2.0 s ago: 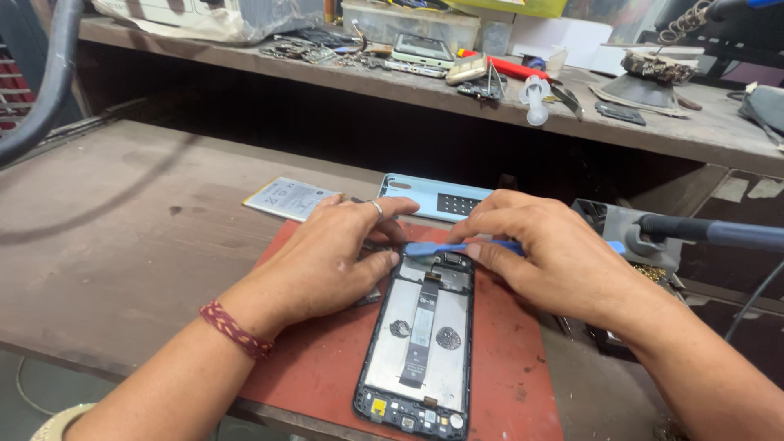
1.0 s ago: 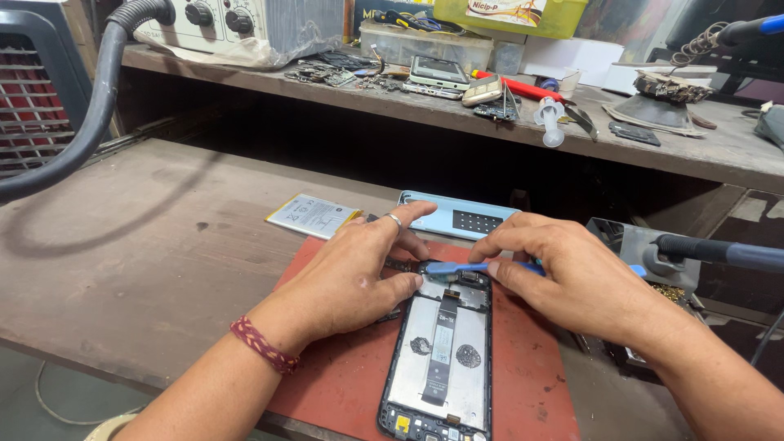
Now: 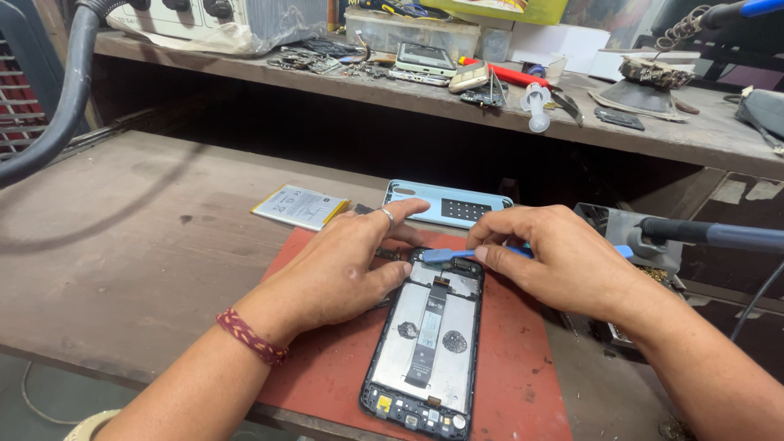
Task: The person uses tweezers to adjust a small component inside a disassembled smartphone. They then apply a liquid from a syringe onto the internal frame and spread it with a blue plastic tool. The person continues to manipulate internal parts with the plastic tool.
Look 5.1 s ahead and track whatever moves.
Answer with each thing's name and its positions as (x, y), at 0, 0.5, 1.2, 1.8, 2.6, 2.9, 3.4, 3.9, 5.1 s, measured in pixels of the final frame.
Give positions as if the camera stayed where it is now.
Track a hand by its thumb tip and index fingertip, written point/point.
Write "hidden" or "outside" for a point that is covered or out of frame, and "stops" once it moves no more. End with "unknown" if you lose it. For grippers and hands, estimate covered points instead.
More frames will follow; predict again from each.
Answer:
right hand: (474, 257)/(471, 242) (480, 239)/(475, 226) (473, 251)/(465, 238) (478, 254)/(466, 235) (473, 254)/(466, 236) (478, 259)/(465, 243) (473, 262)/(464, 245) (462, 267)/(459, 255) (482, 269)/(481, 257)

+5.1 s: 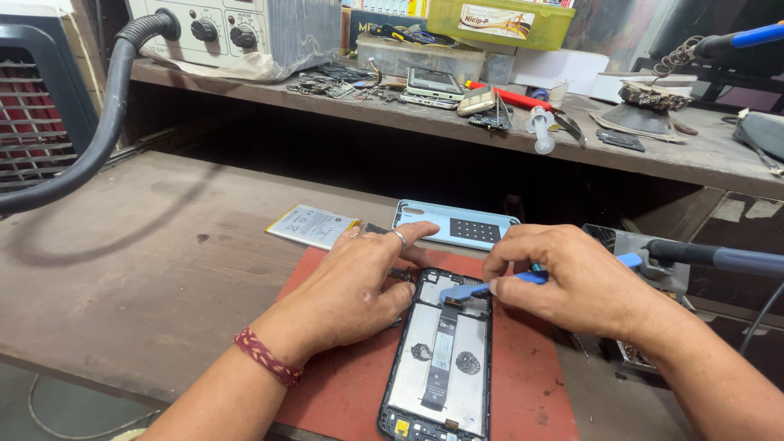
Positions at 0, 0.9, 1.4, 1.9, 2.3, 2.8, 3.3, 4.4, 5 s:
blue plastic cleaning brush: (533, 278) (519, 282) (518, 284) (531, 266) (520, 275) (520, 272) (523, 268) (531, 274) (524, 278)
left hand: (404, 288)/(433, 228) (411, 290)/(436, 226) (410, 290)/(435, 227) (411, 290)/(435, 223) (409, 290)/(437, 227) (410, 290)/(435, 226) (412, 287)/(433, 223) (421, 293)/(437, 226) (420, 291)/(439, 226)
right hand: (492, 288)/(490, 277) (482, 289)/(470, 276) (480, 290)/(473, 276) (493, 268)/(480, 247) (481, 281)/(468, 262) (483, 279)/(471, 259) (484, 272)/(475, 248) (494, 277)/(486, 263) (488, 285)/(479, 275)

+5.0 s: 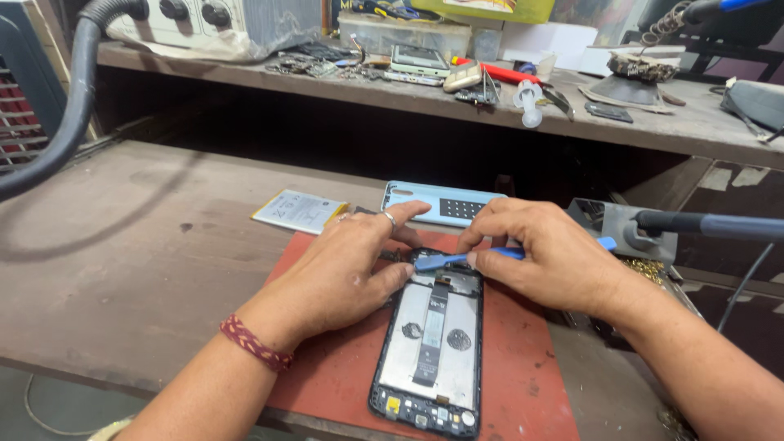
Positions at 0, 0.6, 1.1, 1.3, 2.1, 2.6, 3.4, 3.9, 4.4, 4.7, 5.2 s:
blue plastic cleaning brush: (511, 252) (513, 253) (528, 249) (526, 252) (528, 250) (528, 262) (532, 269) stops
left hand: (408, 269)/(425, 204) (399, 267)/(423, 201) (434, 295)/(437, 213) (431, 296)/(438, 217) (431, 299)/(432, 216) (432, 300)/(434, 219) (430, 298)/(435, 244) (426, 298)/(432, 244) (428, 298)/(431, 246) stops
right hand: (476, 260)/(467, 251) (477, 263)/(470, 253) (483, 259)/(480, 248) (483, 267)/(479, 253) (486, 252)/(492, 258) (481, 274)/(468, 263) (486, 277)/(475, 274) (491, 275)/(476, 277) (484, 270)/(475, 267) (492, 276)/(477, 276) (484, 266)/(474, 268)

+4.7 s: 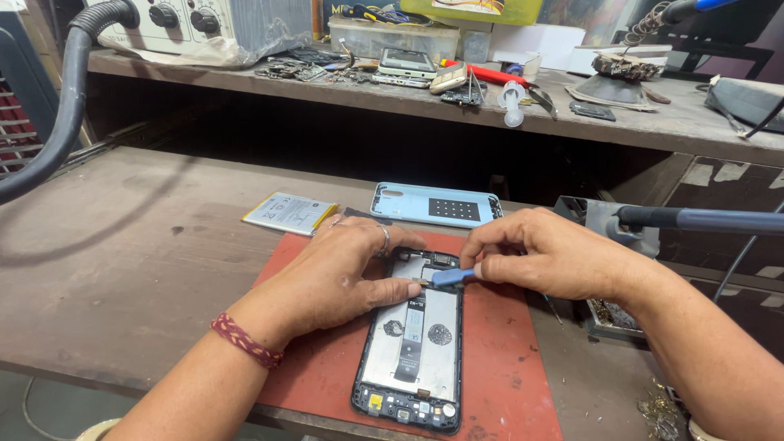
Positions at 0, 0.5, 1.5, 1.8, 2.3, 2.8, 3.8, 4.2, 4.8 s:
blue plastic cleaning brush: (522, 265) (522, 260) (520, 249) (518, 248) (524, 245) (518, 248) (519, 245) (513, 242) (524, 233)
left hand: (415, 295)/(421, 246) (416, 295)/(421, 248) (419, 294)/(424, 249) (417, 294)/(422, 248) (417, 294)/(429, 242) (419, 295)/(422, 227) stops
right hand: (480, 273)/(466, 273) (473, 263)/(463, 265) (476, 250)/(460, 238) (469, 247)/(458, 237) (477, 245)/(461, 231) (467, 252)/(455, 236) (471, 251)/(457, 232) (461, 252)/(453, 236) (487, 242)/(472, 223)

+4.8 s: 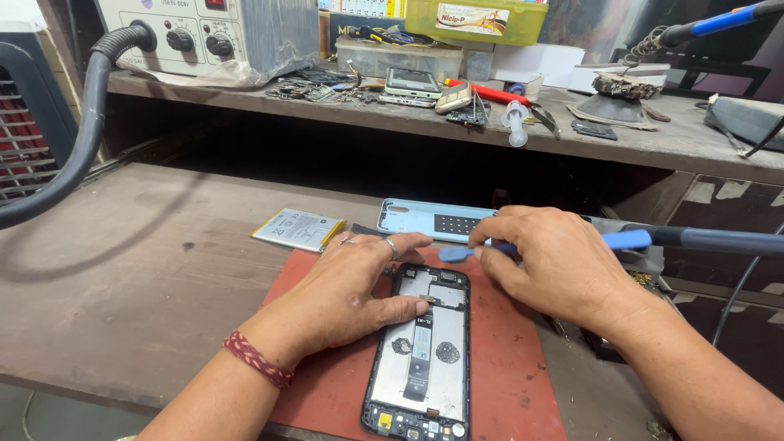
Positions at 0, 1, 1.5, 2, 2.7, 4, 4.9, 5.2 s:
blue plastic cleaning brush: (527, 249) (551, 280) (552, 262) (553, 282) (554, 284) (534, 269) stops
right hand: (490, 258)/(475, 239) (487, 271)/(460, 253) (493, 258)/(472, 243) (494, 271)/(460, 258) (485, 275)/(458, 265) (481, 267)/(468, 256) (482, 276)/(467, 270) (485, 280)/(464, 274)

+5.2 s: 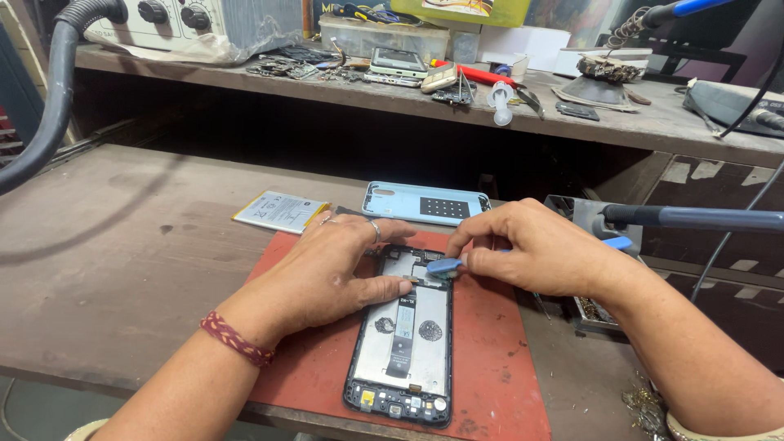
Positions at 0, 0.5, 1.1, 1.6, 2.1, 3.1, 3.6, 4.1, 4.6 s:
blue plastic cleaning brush: (517, 255) (507, 266) (502, 267) (503, 288) (503, 287) (498, 299) (485, 313) (504, 286) (470, 238)
left hand: (407, 292)/(411, 236) (407, 292)/(411, 234) (405, 293)/(411, 235) (407, 290)/(412, 237) (405, 290)/(412, 234) (409, 289)/(413, 235) (407, 288)/(413, 235) (412, 285)/(411, 234) (376, 235)/(382, 214)
right hand: (471, 262)/(450, 257) (462, 287)/(439, 278) (464, 287)/(438, 278) (462, 303)/(445, 303) (464, 318)/(446, 319) (460, 329)/(437, 327) (452, 346)/(427, 341) (464, 303)/(440, 303) (432, 263)/(408, 249)

